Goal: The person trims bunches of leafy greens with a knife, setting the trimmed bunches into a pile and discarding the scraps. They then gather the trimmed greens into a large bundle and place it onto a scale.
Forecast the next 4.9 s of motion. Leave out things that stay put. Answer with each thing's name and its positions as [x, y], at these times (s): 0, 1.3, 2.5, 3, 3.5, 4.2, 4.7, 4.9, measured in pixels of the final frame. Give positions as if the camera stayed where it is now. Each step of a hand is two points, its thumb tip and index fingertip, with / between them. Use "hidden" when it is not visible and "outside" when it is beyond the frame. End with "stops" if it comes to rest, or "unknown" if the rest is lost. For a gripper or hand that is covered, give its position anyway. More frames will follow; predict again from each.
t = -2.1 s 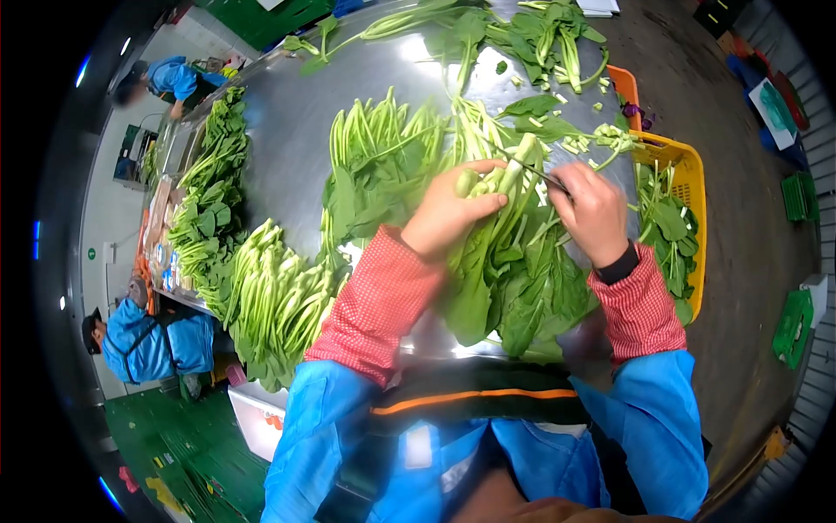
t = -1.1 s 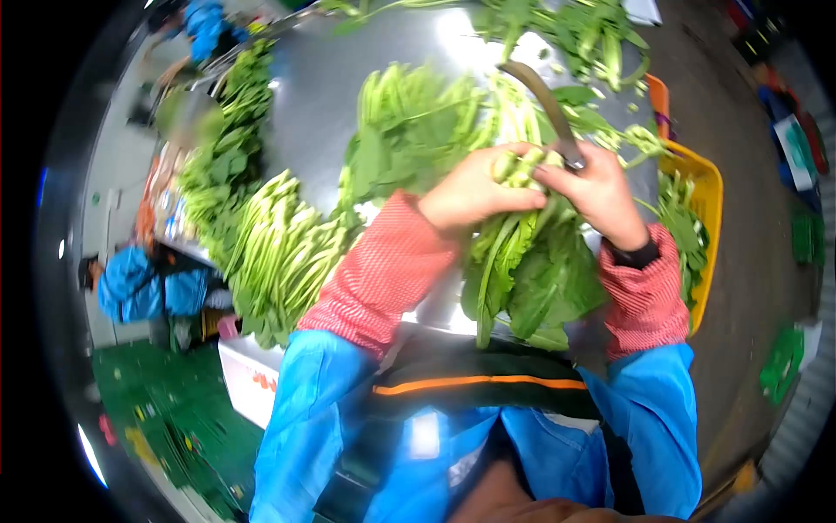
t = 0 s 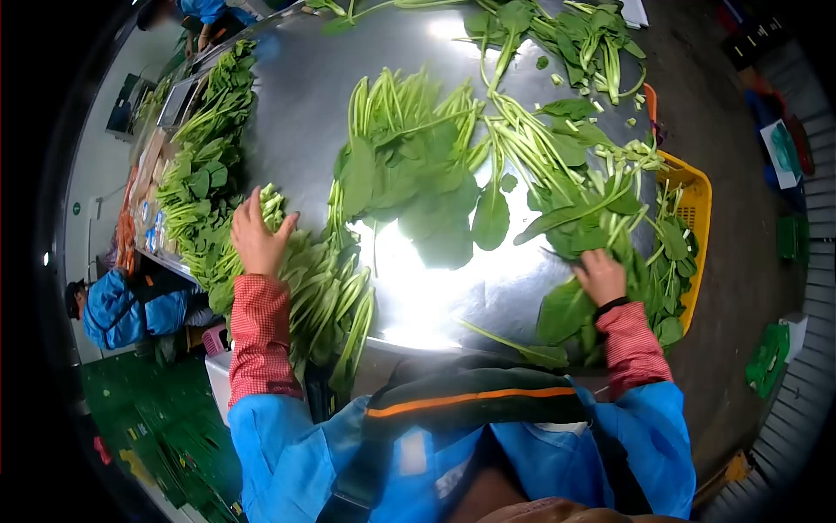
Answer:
curved knife: hidden [565, 196] [528, 171] [555, 156] [577, 187] [574, 177] [559, 128] [561, 140]
small bunch of leafy greens: hidden [521, 254] [505, 246] [481, 237] [528, 237] [522, 260] [490, 243] [486, 230]
loose leaf scraps: [594, 288] [574, 316] stops
left hand: [291, 216]/[257, 188] [541, 208]/[540, 193] [522, 206]/[520, 193] [502, 182]/[497, 178] [542, 188]/[536, 181] [531, 220]/[512, 164] [504, 211]/[502, 196] [495, 186]/[490, 177]
right hand: [577, 269]/[586, 259] [577, 204]/[586, 200] [527, 195]/[524, 200] [553, 164]/[563, 155] [582, 193]/[588, 188] [565, 207]/[567, 207] [549, 134]/[563, 121] [549, 134]/[557, 129]

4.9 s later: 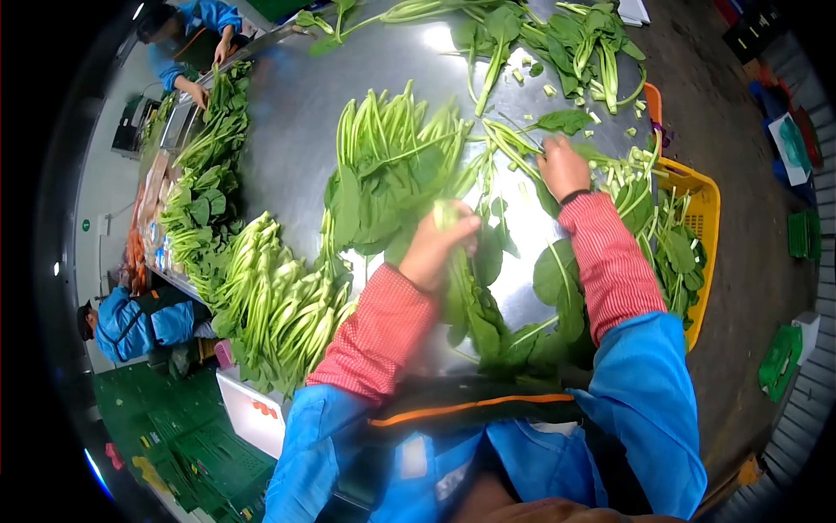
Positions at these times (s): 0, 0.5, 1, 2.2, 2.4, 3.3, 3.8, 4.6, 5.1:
curved knife: [548, 163] [549, 217] [546, 236] [499, 222] [465, 258] hidden hidden hidden hidden
small bunch of leafy greens: [464, 268] [487, 265] [502, 317] [443, 320] [393, 336] [263, 469] [256, 482] [274, 490] [304, 508]
left hand: [473, 222]/[469, 212] [502, 229]/[496, 210] [513, 291]/[513, 262] [445, 324]/[440, 284] [405, 340]/[386, 297] [240, 471]/[221, 448] [234, 477]/[229, 470] [255, 485]/[250, 482] [285, 504]/[276, 502]
right hand: [538, 154]/[548, 148] [552, 240]/[557, 233] [558, 250]/[562, 243] [502, 248]/[507, 233] [454, 269]/[454, 244] [315, 395]/[308, 382] [305, 427]/[302, 417] [306, 426]/[306, 416] [316, 428]/[318, 419]

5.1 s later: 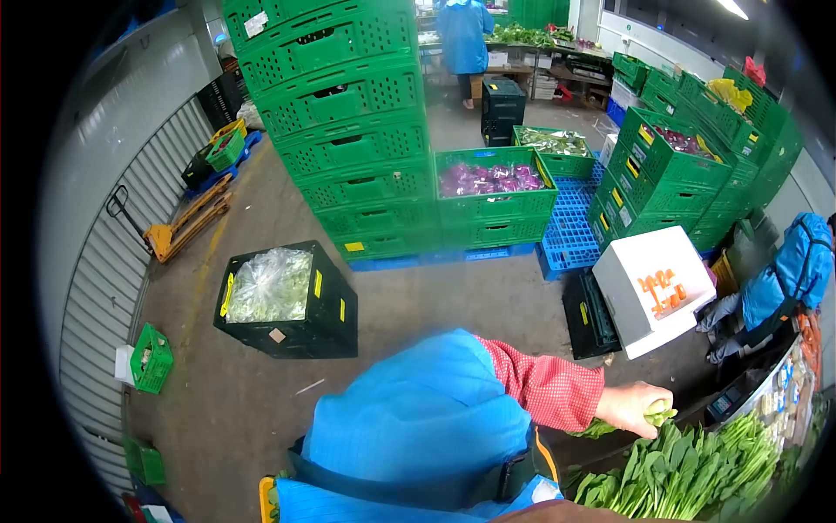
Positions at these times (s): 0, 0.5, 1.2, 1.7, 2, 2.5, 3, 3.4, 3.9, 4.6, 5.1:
curved knife: hidden hidden hidden outside outside outside outside [566, 520] [593, 521] [623, 522] outside
small bunch of leafy greens: [627, 420] [614, 450] [614, 454] [705, 492] [651, 517] hidden hidden hidden hidden hidden hidden
pile of pale-stemmed trimmed greens: [666, 477] [666, 477] [666, 477] [666, 477] [666, 477] [666, 477] [666, 477] [666, 477] [655, 497] [651, 494] [648, 504]
single leafy stalk: hidden hidden [573, 520] [573, 520] [573, 520] outside outside outside hidden hidden hidden
left hand: [650, 437]/[663, 413] [628, 472]/[647, 452] [623, 486]/[642, 473] outside outside outside outside [636, 519]/outside [707, 513]/[709, 511] [686, 522]/[683, 515] [736, 444]/[728, 449]
right hand: [613, 429]/[611, 426] [606, 468]/[603, 461] outside outside outside outside outside outside/[578, 518] outside/[595, 515] outside/[629, 514] outside

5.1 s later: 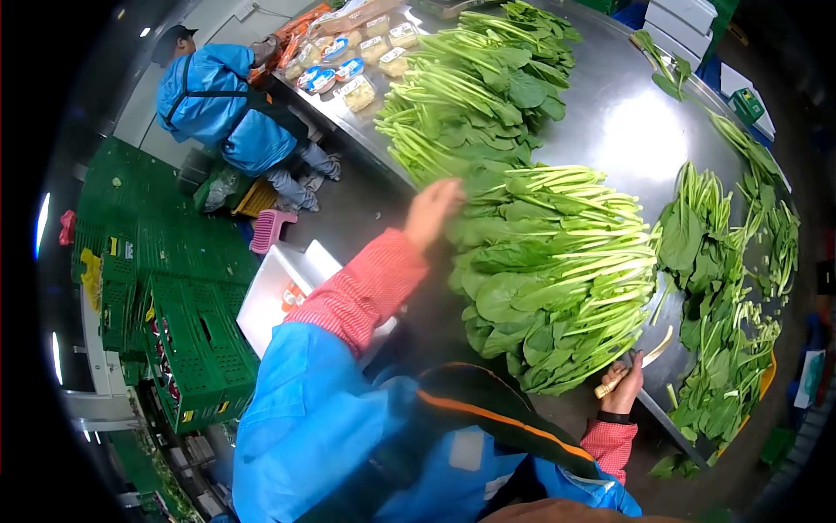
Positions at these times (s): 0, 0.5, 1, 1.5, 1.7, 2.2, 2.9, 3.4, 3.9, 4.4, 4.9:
curved knife: [643, 360] [653, 356] [492, 119] [539, 127] [540, 129] hidden hidden hidden hidden [714, 214] [660, 357]
large pile of leafy trimmed greens: [477, 94] [477, 94] [465, 95] [477, 104] [487, 104] [492, 88] [514, 54] [530, 34] [525, 42] stops
left hand: [451, 183]/[459, 182] [358, 126]/[378, 147] [362, 102]/[392, 112] [392, 99]/[411, 118] [408, 130]/[406, 113] [415, 90]/[417, 79] [471, 47]/[454, 49] [479, 5]/[481, 37] [455, 49]/[454, 54] [481, 76]/[491, 94] [556, 147]/[547, 156]
right hand: [643, 350]/[630, 354] [642, 335]/[649, 325] [473, 121]/[474, 123] [539, 114]/[531, 122] [543, 117]/[530, 132] [533, 99]/[524, 106] [554, 46]/[545, 51] [575, 25]/[567, 31] [585, 28]/[583, 38] [695, 213]/[688, 234] [650, 350]/[640, 369]

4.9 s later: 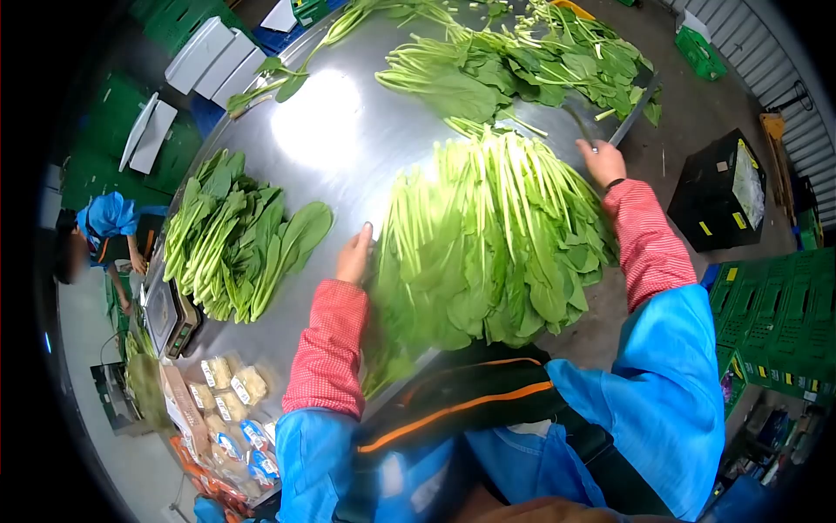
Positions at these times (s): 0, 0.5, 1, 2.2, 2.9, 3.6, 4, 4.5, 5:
curved knife: [584, 131] hidden hidden hidden [209, 270] [364, 245] [433, 253] [421, 267] [431, 269]
pile of pale-stemmed trimmed greens: [490, 242] [494, 243] [495, 240] [300, 288] [291, 337] [314, 338] stops
left hand: [366, 226]/[370, 236] [401, 221]/[415, 231] [442, 223]/[450, 232] [297, 341]/[300, 322] [319, 377]/[324, 366] [373, 403]/[363, 387] [371, 410]/[366, 396] [293, 380]/[255, 364] [376, 383]/[369, 367]
right hand: [579, 142]/[591, 150] [552, 151]/[551, 174] [537, 160]/[530, 178] [235, 258]/[248, 249] [212, 283]/[211, 267] [372, 265]/[375, 263] [436, 276]/[439, 276] [424, 287]/[428, 287] [437, 291]/[437, 283]

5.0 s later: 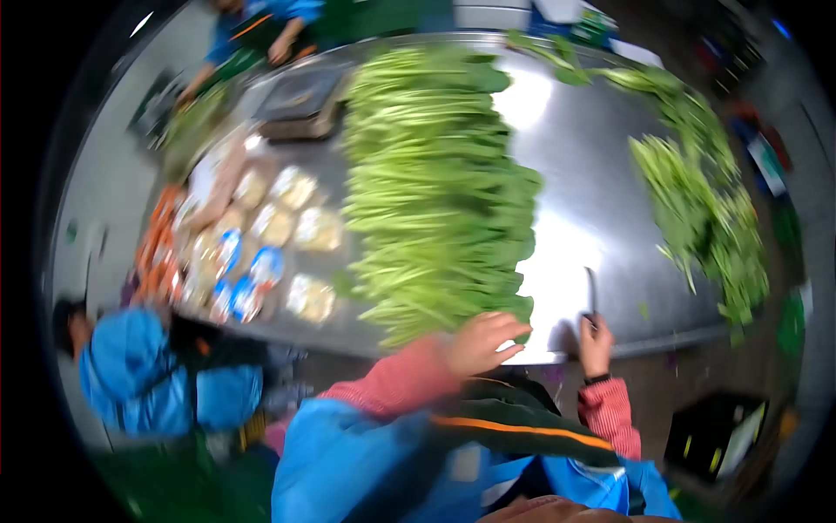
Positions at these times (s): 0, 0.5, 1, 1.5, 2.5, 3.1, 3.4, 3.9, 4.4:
curved knife: [593, 303] [652, 335] [687, 302] [732, 231] [746, 224] [743, 224] [744, 222] [722, 210] [744, 233]
few leafy stalks: hidden hidden hidden hidden [740, 223] [747, 255] [747, 246] [728, 230] [731, 228]
left hand: [519, 348]/[527, 332] [625, 376]/[634, 362] [661, 350]/[669, 338] [695, 297]/[694, 286] [745, 222]/[741, 218] [758, 241]/[757, 252] [749, 231]/[747, 239] [730, 212]/[727, 215] [736, 224]/[731, 224]
right hand: [584, 321]/[585, 315] [649, 348]/[649, 347] [683, 314]/[683, 311] [729, 233]/[727, 233] [748, 237]/[744, 235] [747, 242]/[743, 236] [745, 231]/[744, 232] [723, 223]/[722, 226] [744, 244]/[741, 243]

